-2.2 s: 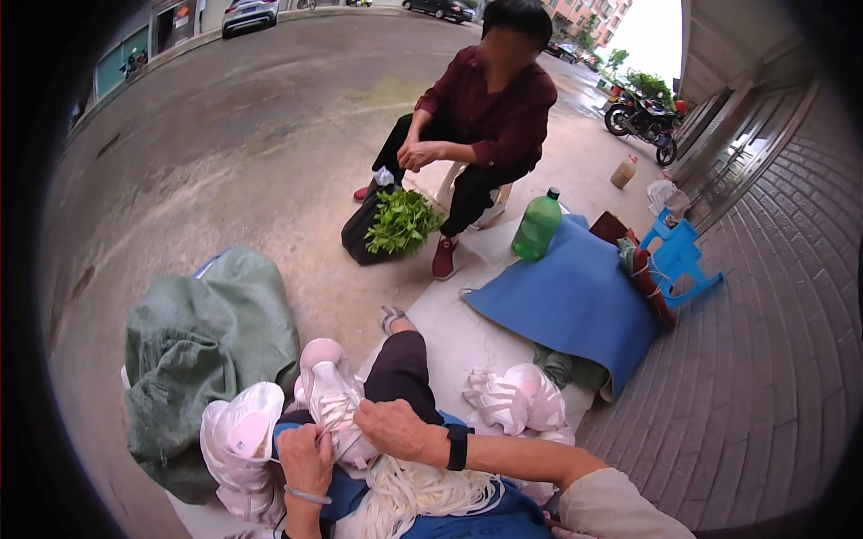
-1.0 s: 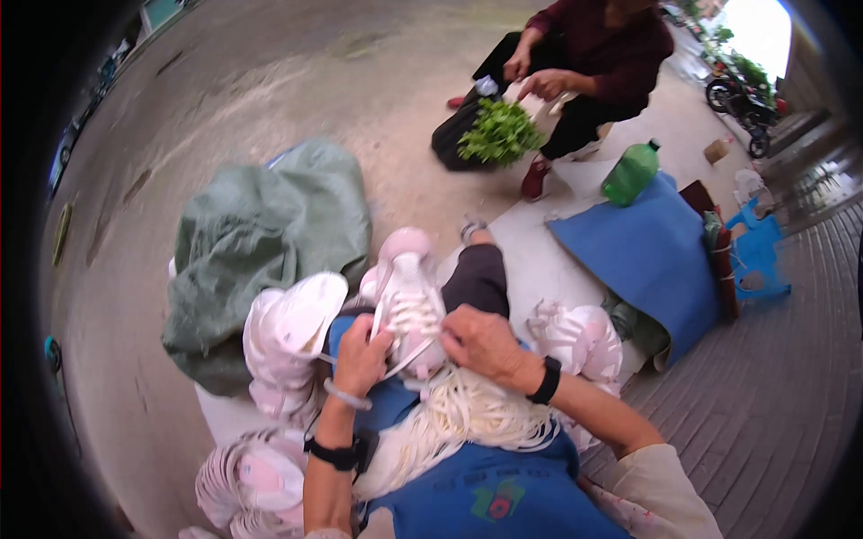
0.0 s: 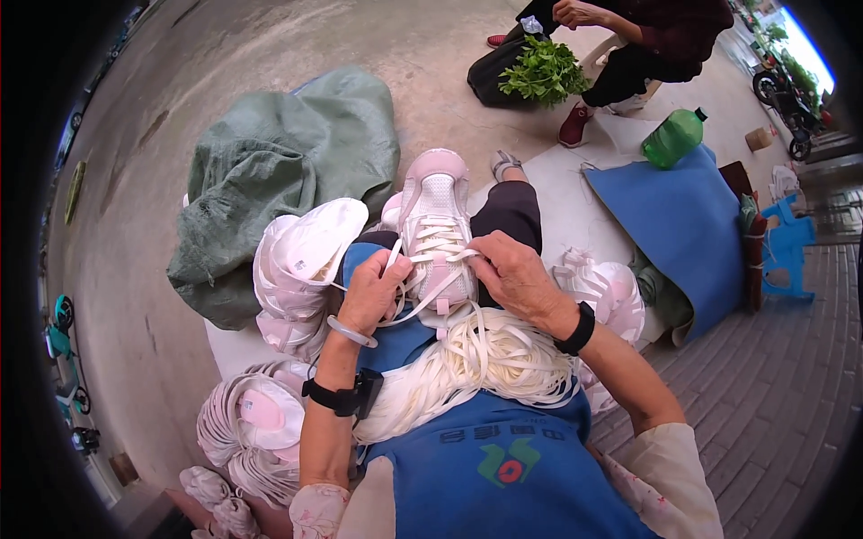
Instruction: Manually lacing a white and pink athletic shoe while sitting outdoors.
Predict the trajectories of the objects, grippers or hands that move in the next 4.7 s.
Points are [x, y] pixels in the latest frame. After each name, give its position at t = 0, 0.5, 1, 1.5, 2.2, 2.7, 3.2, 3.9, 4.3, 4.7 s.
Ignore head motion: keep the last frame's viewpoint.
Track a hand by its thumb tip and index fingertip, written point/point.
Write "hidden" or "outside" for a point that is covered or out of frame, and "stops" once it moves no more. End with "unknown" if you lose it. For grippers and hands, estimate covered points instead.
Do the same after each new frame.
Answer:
white shoelace: [437, 249] [436, 252] [441, 256] [439, 263] [415, 267] [423, 264] [442, 259] stops
left hand: [407, 260]/[407, 271] [414, 301]/[404, 297] [457, 343]/[461, 348] [333, 321]/[347, 333] [286, 238]/[312, 269] [263, 260]/[284, 273] [369, 321]/[368, 318] [386, 293]/[388, 286] [393, 282]/[393, 284] [394, 279]/[394, 274]
right hand: [476, 264]/[475, 249] [488, 280]/[488, 271] [464, 336]/[447, 303] [507, 310]/[503, 306] [618, 227]/[597, 241] [538, 276]/[540, 278] [517, 317]/[526, 324] [508, 305]/[504, 298] [504, 277]/[503, 271] [490, 277]/[490, 272]

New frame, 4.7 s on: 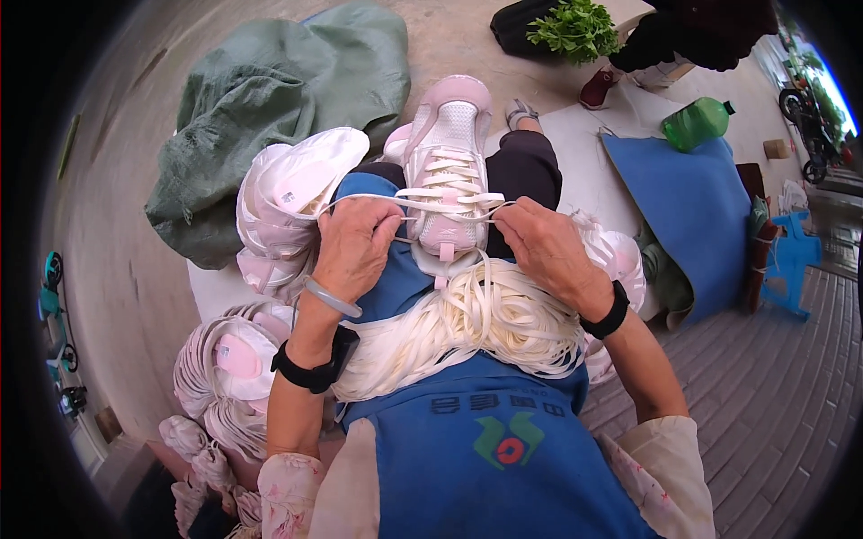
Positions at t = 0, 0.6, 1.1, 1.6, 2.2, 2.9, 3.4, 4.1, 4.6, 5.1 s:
white and pink shoe upper: [449, 168] [454, 173] [452, 170] [449, 168] [453, 166] [439, 156] [446, 161] [449, 169] [456, 169] [466, 176]
white shoelace: [448, 197] [454, 195] [455, 195] [447, 192] [450, 190] [440, 185] [439, 180] [447, 192] [445, 187] [458, 187]
left hand: [393, 219]/[393, 213] [407, 210]/[403, 213] [407, 207]/[403, 208] [412, 227]/[403, 210] [408, 217]/[408, 204] [422, 218]/[423, 216] [434, 139]/[431, 139] [472, 284]/[470, 258] [492, 247]/[470, 258] [486, 262]/[473, 263]
right hand: [502, 228]/[502, 223] [503, 219]/[504, 218] [505, 214]/[506, 216] [493, 228]/[500, 216] [484, 237]/[491, 223] [456, 231]/[463, 218] [446, 166]/[449, 167] [508, 190]/[510, 174] [496, 200]/[502, 170] [514, 220]/[516, 195]

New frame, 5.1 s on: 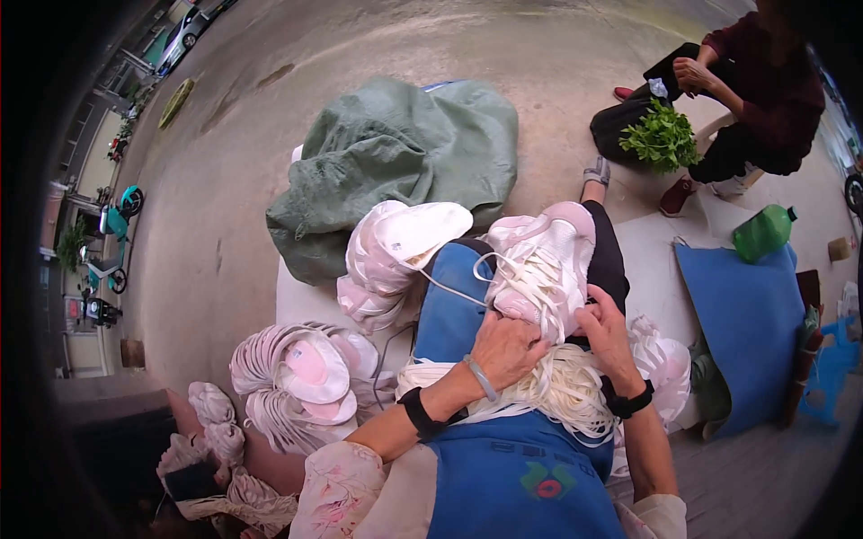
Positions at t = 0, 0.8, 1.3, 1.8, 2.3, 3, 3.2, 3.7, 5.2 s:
white and pink shoe upper: [542, 272] [476, 260] [435, 204] [380, 290] [391, 292] [380, 292] [369, 309] [407, 230] [407, 230]
white shoelace: [534, 280] [452, 245] [384, 178] [376, 239] [372, 297] hidden hidden hidden hidden
white and pink shoe upper: hidden hidden [502, 264] [502, 264] [502, 264] [517, 275] [524, 275] [514, 270] [507, 266]
left hand: [544, 345]/[534, 344] [461, 265]/[472, 272] [386, 178]/[405, 188] [362, 321]/[381, 317] [374, 320]/[384, 315] [349, 331]/[356, 332] [352, 334]/[348, 333] [489, 199]/[477, 220] [483, 199]/[486, 232]
right hand: [574, 315]/[580, 294] [490, 349]/[502, 322] [495, 367]/[496, 341] [491, 346]/[487, 326] [492, 322]/[485, 302] [543, 284]/[554, 260] [541, 286]/[554, 268] [512, 281]/[539, 253] [505, 296]/[531, 280]

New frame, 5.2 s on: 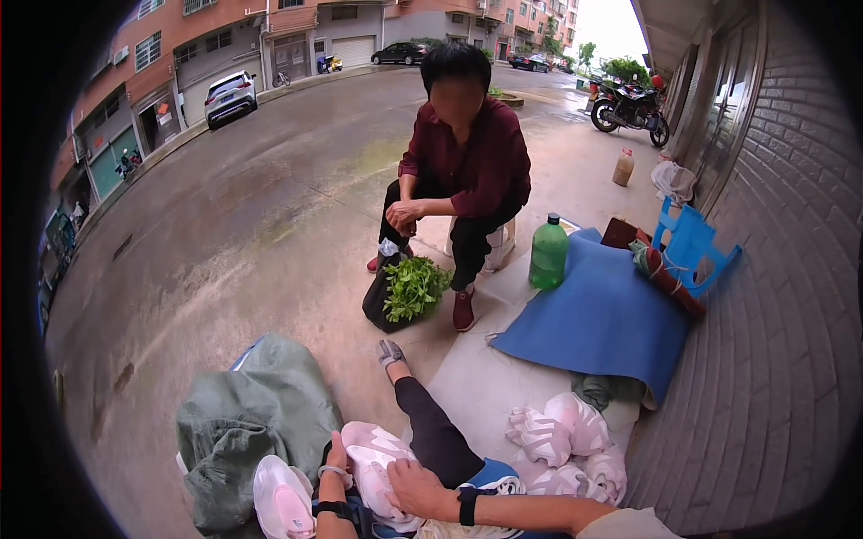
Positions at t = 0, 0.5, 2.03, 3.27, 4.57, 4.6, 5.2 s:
left hand: [332, 431]/[353, 452] [336, 429]/[360, 451] [343, 426]/[351, 436] [423, 515]/[400, 483] [376, 487]/[358, 473] [378, 488]/[360, 473] [384, 503]/[375, 488]
right hand: [387, 493]/[394, 471] [399, 484]/[393, 465] [410, 478]/[400, 456] [449, 453]/[443, 408] [406, 483]/[408, 462] [408, 483]/[408, 462] [414, 486]/[406, 465]

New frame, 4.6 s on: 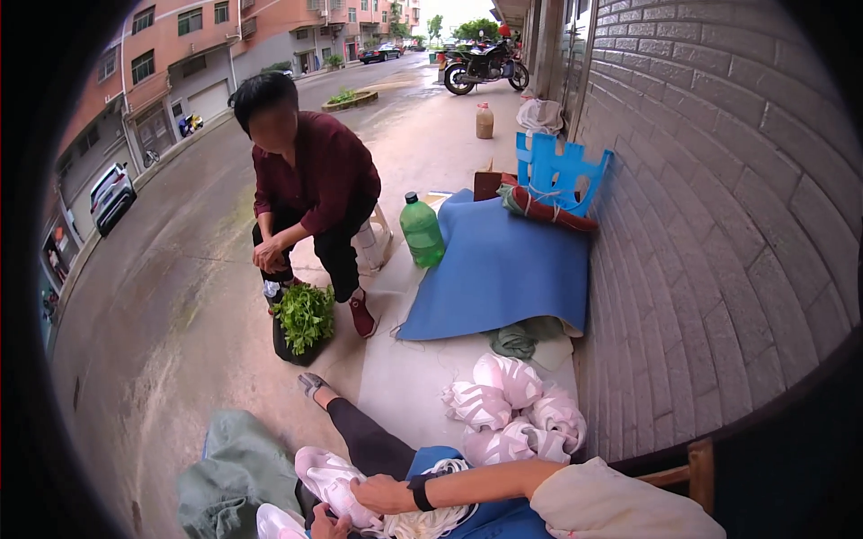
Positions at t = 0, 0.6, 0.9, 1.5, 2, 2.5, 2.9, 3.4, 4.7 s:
bundle of white shoelaces: [425, 515] [425, 515] [425, 515] [425, 515] [425, 515] [433, 512] stops
left hand: [345, 514]/[326, 507] [353, 526]/[338, 515] [366, 525]/[348, 505] [373, 529]/[355, 509] [372, 529]/[355, 514] [399, 515]/[371, 499] [456, 521]/[425, 494] [473, 486]/[444, 463] [474, 485]/[446, 465]
right hand: [364, 499]/[354, 480] [370, 500]/[353, 484] [376, 498]/[366, 479] [379, 504]/[370, 487] [430, 455]/[434, 456] [437, 475]/[432, 462] [458, 503]/[444, 491] [477, 454]/[459, 446] [468, 434]/[468, 434]

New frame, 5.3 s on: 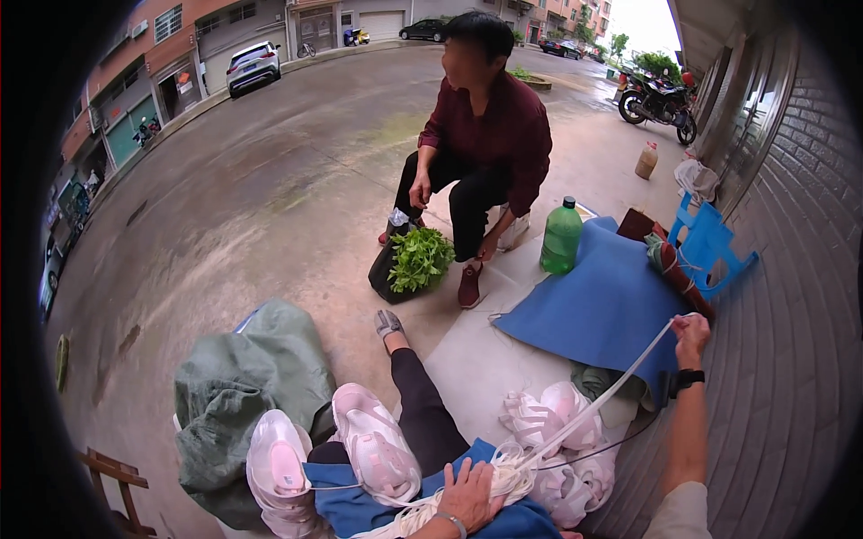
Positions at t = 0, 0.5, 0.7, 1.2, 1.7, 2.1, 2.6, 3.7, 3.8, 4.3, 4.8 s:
white shoelace: [610, 393] [661, 367] [638, 364] [402, 441] [352, 466] [367, 471] [342, 439] [374, 470] [374, 471] [363, 469] [382, 470]
bundle of white shoelaces: [479, 492] [490, 483] [485, 487] [422, 526] stops
left hand: [505, 495]/[489, 466] [504, 493]/[489, 465] [499, 490]/[482, 461] [398, 460]/[403, 457] [306, 433]/[321, 434] [261, 475]/[271, 477] [326, 474]/[316, 455] [349, 497]/[342, 487] [348, 496]/[341, 490] [304, 489]/[303, 484] [360, 446]/[354, 441]
right hand: [693, 316]/[689, 314] [765, 284]/[761, 280] [684, 275]/[682, 275] [425, 411]/[420, 414] [380, 486]/[369, 473] [442, 419]/[447, 424] [369, 423]/[376, 428] [426, 440]/[421, 430] [422, 437]/[419, 431] [399, 429]/[401, 430] [385, 437]/[384, 432]

